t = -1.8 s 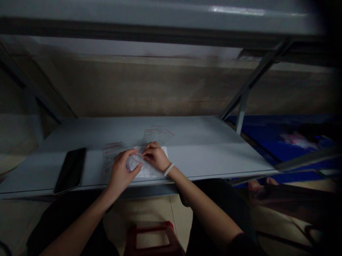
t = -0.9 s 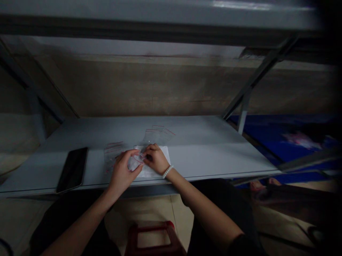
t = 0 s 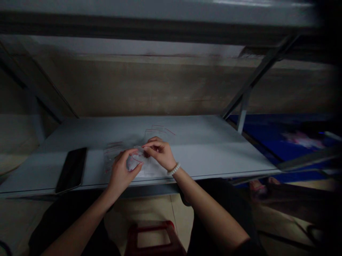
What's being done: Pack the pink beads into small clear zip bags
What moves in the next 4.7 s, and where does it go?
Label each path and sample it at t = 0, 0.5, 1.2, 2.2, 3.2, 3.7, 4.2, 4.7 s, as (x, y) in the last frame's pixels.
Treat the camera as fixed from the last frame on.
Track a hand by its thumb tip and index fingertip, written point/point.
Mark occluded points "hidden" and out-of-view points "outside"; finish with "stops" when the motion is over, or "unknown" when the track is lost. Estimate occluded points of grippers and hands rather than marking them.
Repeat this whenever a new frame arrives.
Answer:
small clear zip bag: (135, 162) (134, 162) (135, 162) (135, 162) (143, 166) (144, 171) stops
left hand: (139, 163)/(137, 151) (139, 162)/(137, 151) (140, 163)/(138, 150) (139, 162)/(136, 150) (136, 158)/(136, 160) (144, 168)/(145, 168) (144, 167)/(142, 169) (139, 163)/(138, 167)
right hand: (143, 150)/(141, 149) (142, 155)/(139, 154) (144, 155)/(143, 152) (137, 157)/(136, 155) (152, 158)/(154, 159) (149, 168)/(148, 170) stops

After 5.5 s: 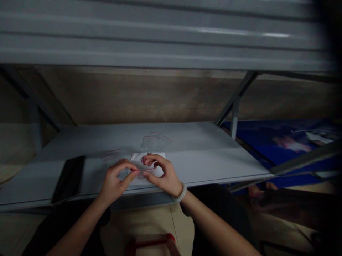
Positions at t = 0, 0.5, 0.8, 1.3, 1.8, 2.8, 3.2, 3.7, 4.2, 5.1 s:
small clear zip bag: (141, 176) (136, 177) (111, 164) stops
small clear zip bag: hidden hidden hidden (153, 143) (156, 145) (147, 173) (149, 180) (149, 181) (146, 184) (146, 186)
left hand: (137, 171)/(137, 173) (130, 165)/(130, 168) (107, 148)/(107, 148) (113, 149)/(115, 144) (149, 146)/(152, 145) (139, 169)/(135, 162) (148, 184)/(147, 178) (150, 185)/(150, 181) (149, 182)/(143, 180) (150, 187)/(144, 179)
right hand: (144, 173)/(144, 162) (139, 172)/(141, 173) (155, 153)/(151, 154) (166, 155)/(158, 148) (169, 150)/(163, 147) (155, 170)/(156, 172) (148, 182)/(151, 184) (148, 182)/(150, 185) (144, 185)/(145, 181) (146, 183)/(147, 184)

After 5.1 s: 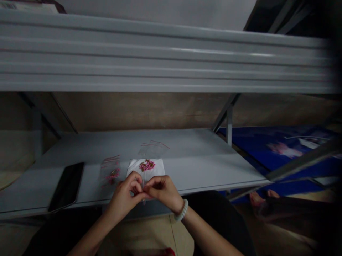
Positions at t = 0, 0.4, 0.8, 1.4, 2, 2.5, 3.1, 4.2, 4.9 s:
small clear zip bag: (144, 192) (145, 192) (145, 194) (145, 194) (146, 191) (146, 184) (143, 184) (139, 188) (135, 179)
left hand: (147, 193)/(142, 185) (144, 189)/(142, 188) (142, 195)/(142, 195) (150, 205)/(151, 175) (147, 199)/(150, 175) (134, 190)/(144, 172) (130, 188)/(135, 182) (144, 190)/(145, 180) (140, 182)/(138, 170)
right hand: (143, 189)/(145, 190) (144, 188)/(146, 189) (145, 194)/(149, 193) (151, 189)/(154, 190) (149, 186)/(155, 181) (149, 181)/(147, 184) (147, 184)/(150, 186) (146, 186)/(143, 187) (154, 167)/(150, 167)

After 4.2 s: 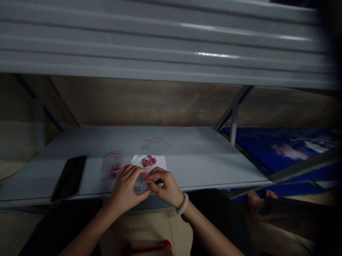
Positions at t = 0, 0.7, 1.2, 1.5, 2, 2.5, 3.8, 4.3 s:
small clear zip bag: (141, 183) (136, 175) (136, 175) (135, 175) (135, 173) (136, 175) (139, 178) (139, 177)
left hand: (146, 186)/(147, 175) (142, 177)/(140, 165) (142, 177)/(140, 165) (142, 177)/(141, 165) (141, 175)/(138, 164) (142, 175)/(139, 165) (147, 180)/(144, 166) (146, 179)/(144, 167)
right hand: (148, 181)/(144, 182) (155, 164)/(152, 163) (152, 163)/(150, 164) (141, 168)/(141, 167) (150, 162)/(148, 162) (148, 161)/(147, 161) (147, 172)/(145, 170) (152, 165)/(150, 165)

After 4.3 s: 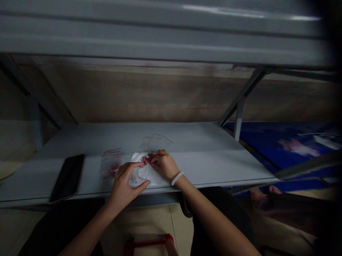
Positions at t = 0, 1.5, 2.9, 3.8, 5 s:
left hand: (146, 178)/(144, 167) (146, 178)/(143, 165) (144, 175)/(140, 164) (143, 174)/(139, 165) (135, 165)/(134, 165)
right hand: (153, 163)/(150, 164) (150, 161)/(148, 161) (150, 153)/(148, 152) (141, 161)/(141, 160) (147, 166)/(148, 166)

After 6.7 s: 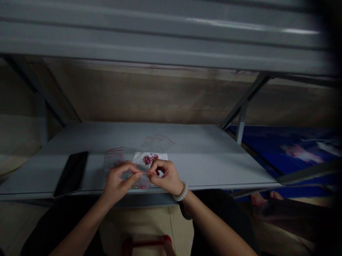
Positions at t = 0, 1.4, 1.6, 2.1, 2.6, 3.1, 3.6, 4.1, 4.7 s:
small clear zip bag: (142, 180) (143, 176) (144, 177) (126, 164) (120, 163) (116, 162) stops
small clear zip bag: hidden hidden hidden hidden hidden (153, 144) (153, 144) (153, 144) (136, 159)
left hand: (141, 173)/(139, 176) (136, 170)/(135, 172) (137, 172)/(137, 176) (119, 153)/(118, 155) unknown
right hand: (149, 175)/(152, 177) (153, 170)/(158, 172) (151, 176)/(150, 170) (136, 187)/(134, 163) (150, 165)/(146, 159) (168, 160)/(159, 154) (167, 157)/(159, 151) (165, 154)/(158, 149) (151, 171)/(142, 161)

